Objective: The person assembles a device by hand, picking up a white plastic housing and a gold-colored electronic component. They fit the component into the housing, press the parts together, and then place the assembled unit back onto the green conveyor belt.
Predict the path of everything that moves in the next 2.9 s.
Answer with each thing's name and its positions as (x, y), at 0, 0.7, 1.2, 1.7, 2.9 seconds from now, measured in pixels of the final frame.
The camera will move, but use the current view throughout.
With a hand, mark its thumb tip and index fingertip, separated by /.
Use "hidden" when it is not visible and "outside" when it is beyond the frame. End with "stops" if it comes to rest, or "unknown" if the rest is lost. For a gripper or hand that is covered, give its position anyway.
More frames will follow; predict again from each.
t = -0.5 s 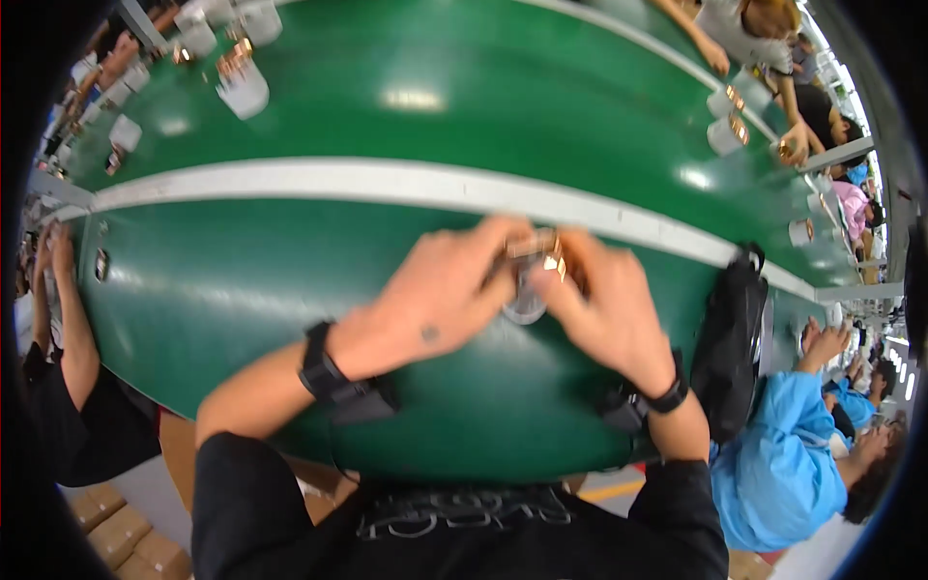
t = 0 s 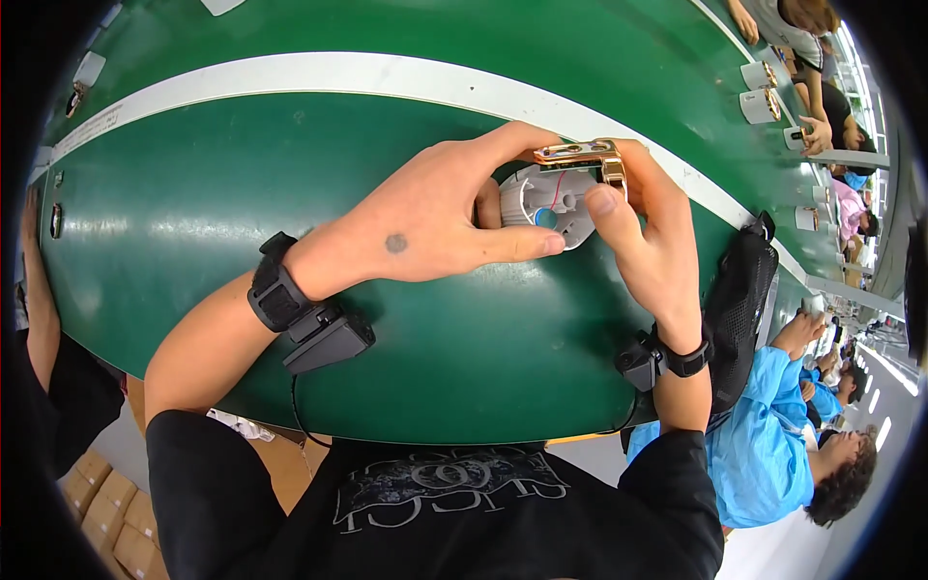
gold-colored electronic cap: (592, 158) (620, 168) (613, 165) (594, 166) (578, 183)
left hand: (548, 252)/(544, 171) (546, 240)/(546, 177) (548, 237)/(553, 184) (544, 204)/(542, 172) (536, 245)/(528, 185)
right hand: (581, 188)/(585, 165) (601, 200)/(611, 175) (590, 196)/(616, 136) (569, 197)/(602, 134) (534, 205)/(582, 140)

